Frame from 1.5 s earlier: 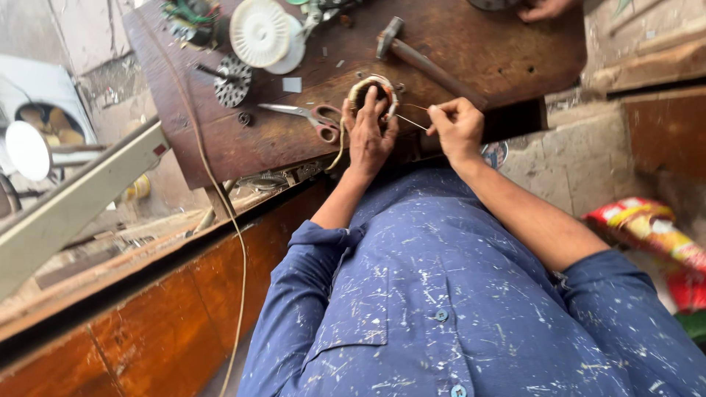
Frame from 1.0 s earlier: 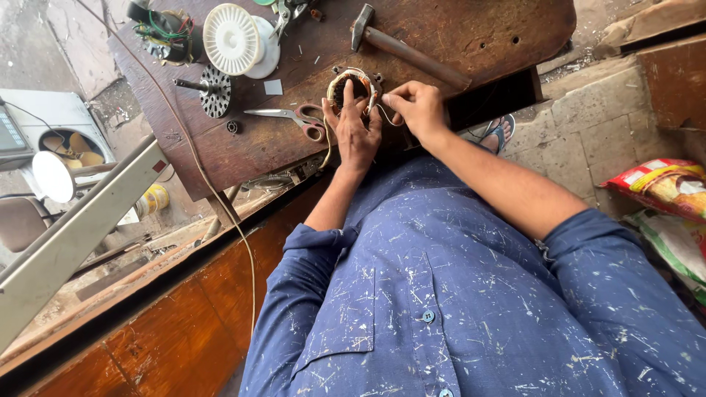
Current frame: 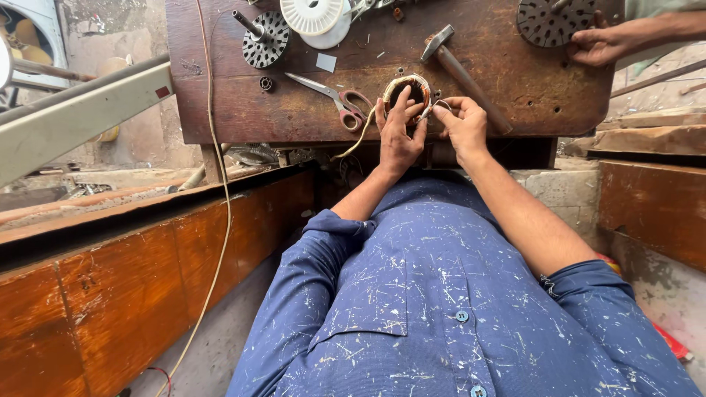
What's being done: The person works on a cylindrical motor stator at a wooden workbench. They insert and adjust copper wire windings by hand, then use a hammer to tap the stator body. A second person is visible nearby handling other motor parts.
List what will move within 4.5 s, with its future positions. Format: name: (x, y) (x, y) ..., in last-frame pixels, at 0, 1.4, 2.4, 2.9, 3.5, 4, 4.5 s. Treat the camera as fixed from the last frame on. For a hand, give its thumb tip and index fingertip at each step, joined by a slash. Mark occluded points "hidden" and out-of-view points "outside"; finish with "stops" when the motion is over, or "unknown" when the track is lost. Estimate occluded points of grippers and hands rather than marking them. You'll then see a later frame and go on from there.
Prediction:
white binding thread: (437, 105) (435, 99) (427, 133) (427, 132) (436, 123) (435, 101) (435, 131)
left hand: (425, 120)/(407, 88) (422, 120)/(427, 92) (415, 124)/(405, 93) (419, 123)/(405, 88) (426, 118)/(412, 84) (425, 118)/(425, 94) (418, 123)/(403, 88)
right hand: (437, 106)/(440, 103) (441, 97)/(441, 99) (450, 110)/(454, 119) (448, 102)/(452, 109) (461, 98)/(463, 99) (445, 96)/(447, 96) (457, 122)/(459, 125)

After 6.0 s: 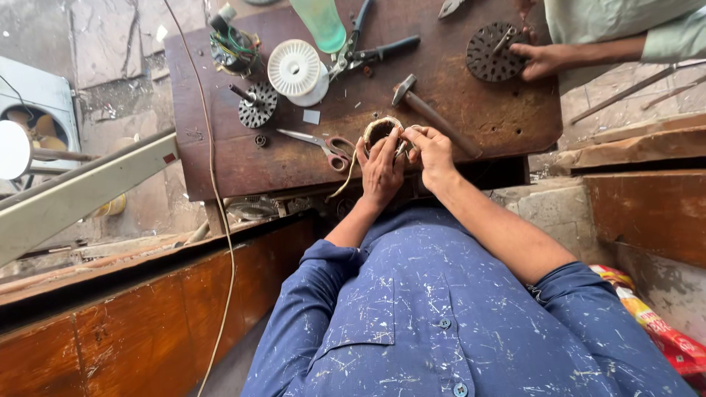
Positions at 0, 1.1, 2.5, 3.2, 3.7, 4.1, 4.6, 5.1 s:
white binding thread: (405, 141) (406, 168) (401, 146) (408, 165) (407, 165) (399, 170) (402, 147) (405, 143)
left hand: (401, 154)/(394, 131) (398, 160)/(384, 132) (392, 158)/(392, 133) (390, 159)/(374, 132) (387, 160)/(374, 132) (389, 160)/(372, 131) (395, 157)/(393, 147) (398, 158)/(384, 130)
right hand: (410, 131)/(411, 133) (421, 145)/(422, 147) (404, 144)/(405, 145) (428, 166)/(423, 163) (423, 159)/(420, 157) (405, 149)/(407, 151) (407, 144)/(410, 145) (407, 144)/(409, 140)

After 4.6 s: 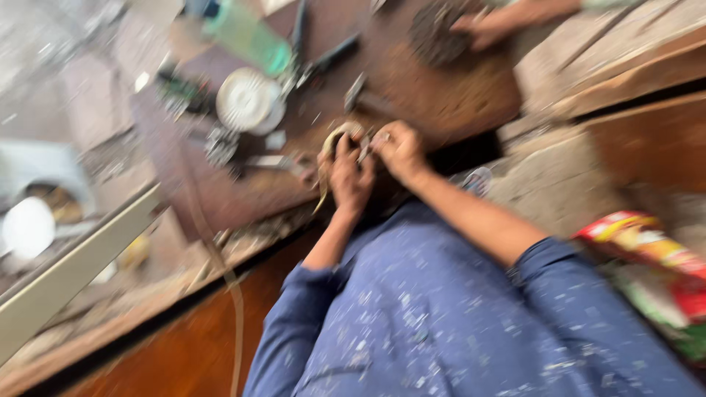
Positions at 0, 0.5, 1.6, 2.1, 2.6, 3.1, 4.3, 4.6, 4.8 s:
white binding thread: (372, 143) (374, 139) (387, 168) (393, 153) (377, 151) (379, 157) stops
left hand: (367, 156)/(359, 147) (370, 156)/(348, 133) (373, 152)/(342, 131) (373, 152)/(347, 132) (381, 156)/(364, 137) (376, 153)/(377, 154) (369, 157)/(360, 160) stops
right hand: (376, 140)/(380, 139) (375, 140)/(377, 135) (397, 157)/(388, 154) (414, 135)/(409, 125) (399, 134)/(397, 100) (384, 159)/(383, 154) (396, 146)/(396, 143) (392, 145)/(393, 143) (387, 144)/(388, 143)

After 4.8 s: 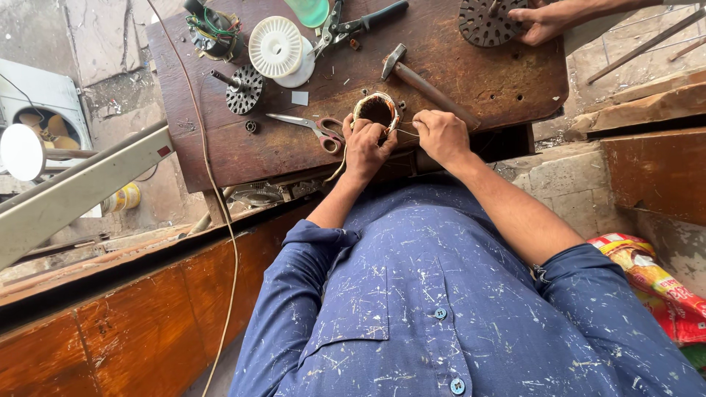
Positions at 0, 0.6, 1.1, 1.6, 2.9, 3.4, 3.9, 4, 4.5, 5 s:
white binding thread: (407, 132) (410, 134) (408, 121) (396, 111) (395, 118) (414, 125) (398, 122) (397, 122) (400, 129) (398, 132)
left hand: (395, 133)/(383, 135) (398, 132)/(379, 101) (400, 129)/(378, 100) (401, 123)/(377, 96) (402, 126)/(373, 94) (395, 130)/(386, 102) (395, 127)/(384, 109) (395, 127)/(384, 111) (393, 129)/(379, 105) (392, 131)/(374, 105)
right hand: (415, 121)/(416, 121) (413, 114)/(416, 114) (410, 119)/(418, 110) (400, 115)/(390, 91) (382, 85)/(384, 85) (423, 104)/(424, 105) (400, 125)/(401, 120) (400, 126)/(403, 121) (407, 132)/(407, 143) (403, 132)/(418, 149)

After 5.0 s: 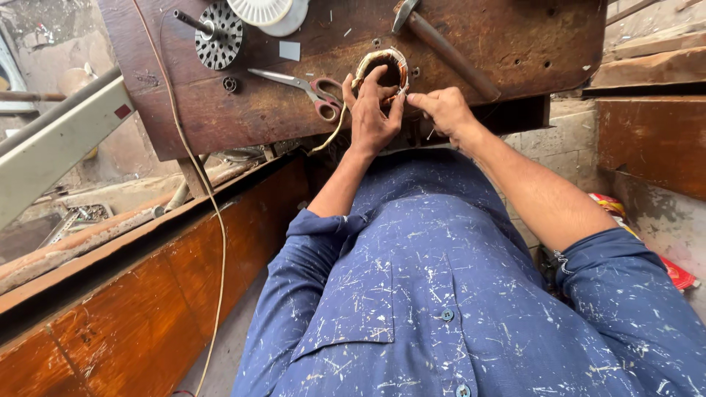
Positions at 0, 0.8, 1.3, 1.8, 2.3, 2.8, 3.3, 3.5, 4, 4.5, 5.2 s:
white binding thread: (405, 96) (401, 85) (403, 77) (431, 67) (401, 50) hidden hidden hidden (410, 96) (412, 97) hidden
left hand: (401, 97)/(383, 66) (401, 92)/(385, 57) (402, 85)/(385, 48) (404, 83)/(397, 76) (405, 86)/(391, 48) (404, 87)/(396, 55) (408, 89)/(403, 54) (404, 92)/(389, 58) (398, 96)/(375, 57) (399, 97)/(376, 59) (409, 95)/(398, 67)
right hand: (410, 97)/(426, 117) (400, 87)/(427, 102) (402, 78)/(431, 92) (459, 52)/(459, 45) (397, 39)/(391, 38) (412, 49)/(414, 48) (411, 52)/(416, 56) (435, 72)/(440, 75) (433, 85)/(437, 91) (431, 83)/(436, 91) (417, 75)/(427, 55)

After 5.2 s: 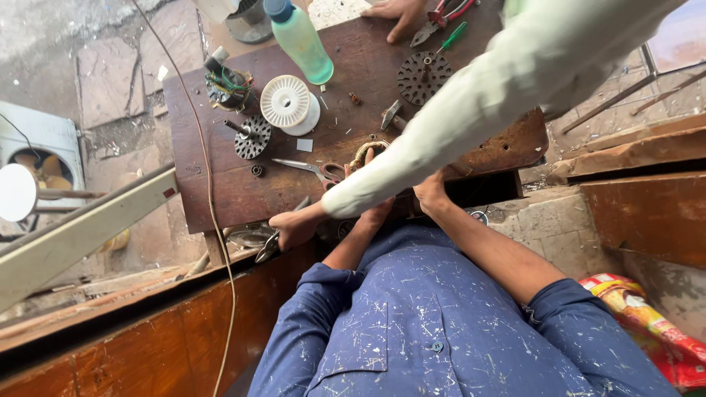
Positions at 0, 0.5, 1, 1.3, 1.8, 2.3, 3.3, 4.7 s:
white binding thread: hidden hidden hidden hidden (393, 171) (407, 170) (400, 173) (383, 185)
left hand: (398, 173)/(387, 152) (393, 175)/(382, 155) (391, 176)/(381, 157) (393, 171)/(386, 149) (394, 176)/(391, 167) (395, 176)/(398, 169) (399, 187)/(394, 160) (385, 188)/(379, 189)
right hand: (404, 160)/(412, 146) (392, 159)/(393, 153) (411, 140)/(414, 131) (417, 155)/(410, 151) (399, 169)/(403, 175) (410, 173)/(415, 175) (411, 179)/(404, 174) (386, 191)/(384, 187)

